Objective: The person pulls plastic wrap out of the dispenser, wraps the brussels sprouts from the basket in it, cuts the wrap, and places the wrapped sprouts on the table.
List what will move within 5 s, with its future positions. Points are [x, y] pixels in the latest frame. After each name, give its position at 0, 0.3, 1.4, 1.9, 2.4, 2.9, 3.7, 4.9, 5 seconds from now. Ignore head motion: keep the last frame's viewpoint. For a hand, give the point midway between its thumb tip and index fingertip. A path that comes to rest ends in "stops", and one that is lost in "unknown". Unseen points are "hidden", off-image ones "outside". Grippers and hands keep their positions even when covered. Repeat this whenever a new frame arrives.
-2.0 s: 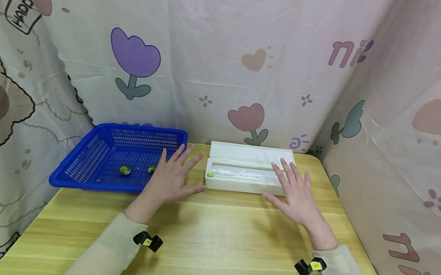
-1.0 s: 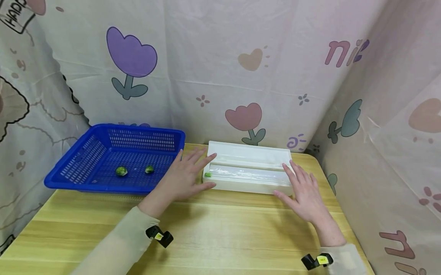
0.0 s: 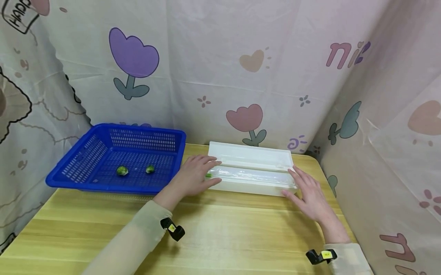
clear plastic wrap: [251, 176] [251, 176] [251, 176] [252, 174] [253, 173] [254, 172] [253, 170] [255, 166] [255, 165]
left hand: [217, 172] [219, 173] [216, 169] [216, 172] [217, 172] [217, 172] [216, 168] [215, 162] [215, 161]
right hand: [284, 182] [284, 182] [285, 184] [284, 184] [286, 179] [288, 174] [288, 174] [291, 172] [291, 171]

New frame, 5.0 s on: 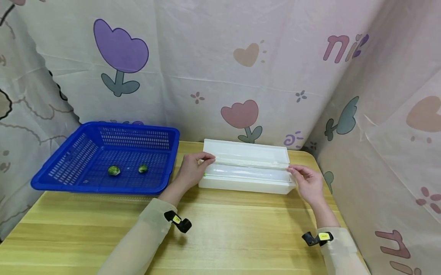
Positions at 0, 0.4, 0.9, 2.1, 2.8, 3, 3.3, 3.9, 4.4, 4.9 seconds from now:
clear plastic wrap: [250, 166] [251, 165] [251, 165] [254, 165] [255, 166] [256, 165] [255, 164] [257, 164] stops
left hand: [210, 160] [210, 158] [210, 157] [211, 157] [211, 156] [212, 155] [211, 155] [212, 153] stops
right hand: [287, 169] [289, 168] [291, 168] [298, 170] [302, 170] [304, 170] [306, 171] [311, 170] [317, 171] [323, 170]

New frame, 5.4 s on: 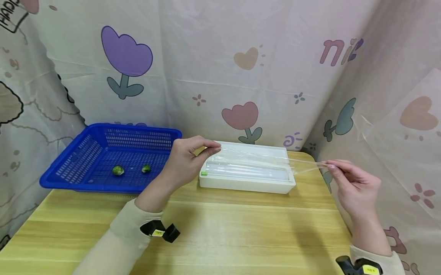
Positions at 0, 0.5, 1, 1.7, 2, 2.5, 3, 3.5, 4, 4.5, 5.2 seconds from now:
clear plastic wrap: [259, 161] [261, 162] [261, 171] [257, 191] [257, 199] [254, 210] [252, 215] [249, 215] [247, 214] stops
left hand: [215, 150] [215, 150] [211, 167] [205, 201] [204, 214] [202, 235] [201, 246] [201, 249] [199, 248] [200, 245] [197, 243]
right hand: [327, 167] [335, 168] [335, 180] [330, 215] [324, 227] [315, 246] [304, 254] [294, 257] [288, 256] [287, 253] [284, 257]

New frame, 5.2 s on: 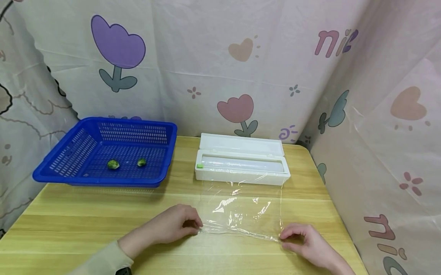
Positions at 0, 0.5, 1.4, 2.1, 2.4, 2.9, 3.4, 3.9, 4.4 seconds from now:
left hand: [194, 234] [195, 232] [196, 195] [181, 179] [173, 176] [156, 165] [136, 151] [133, 156] [133, 159]
right hand: [278, 246] [280, 242] [269, 205] [263, 189] [258, 187] [251, 189] [255, 207] [270, 230] [272, 239]

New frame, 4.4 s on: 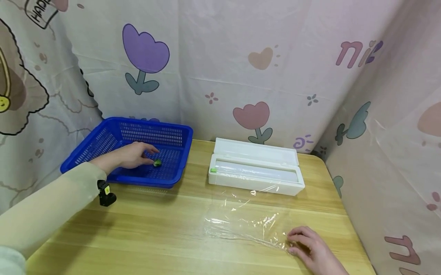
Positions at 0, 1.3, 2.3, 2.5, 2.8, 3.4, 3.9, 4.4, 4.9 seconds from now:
small green brussels sprout: [157, 163] [158, 161] [156, 152] [158, 151] [165, 151] [191, 163] [208, 169] [226, 189] [239, 202]
left hand: [150, 158] [155, 165] [152, 155] [153, 152] [159, 153] [185, 166] [204, 173] [223, 193] [237, 208]

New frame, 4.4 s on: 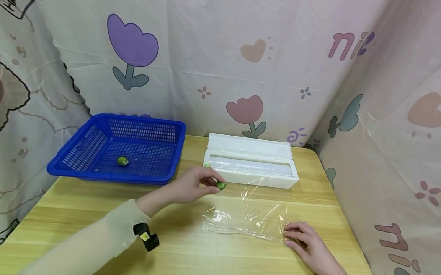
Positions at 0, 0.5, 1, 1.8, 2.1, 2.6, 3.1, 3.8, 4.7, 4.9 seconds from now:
small green brussels sprout: [220, 186] [234, 198] [242, 211] [247, 222] stops
left hand: [217, 189] [231, 204] [240, 218] [243, 228] [243, 229] [231, 225] [210, 228] [203, 239] [201, 232] [202, 228]
right hand: [281, 243] [281, 244] [281, 244] [280, 244] [281, 244] [281, 245] [282, 249] [282, 253] [286, 243] [286, 240]

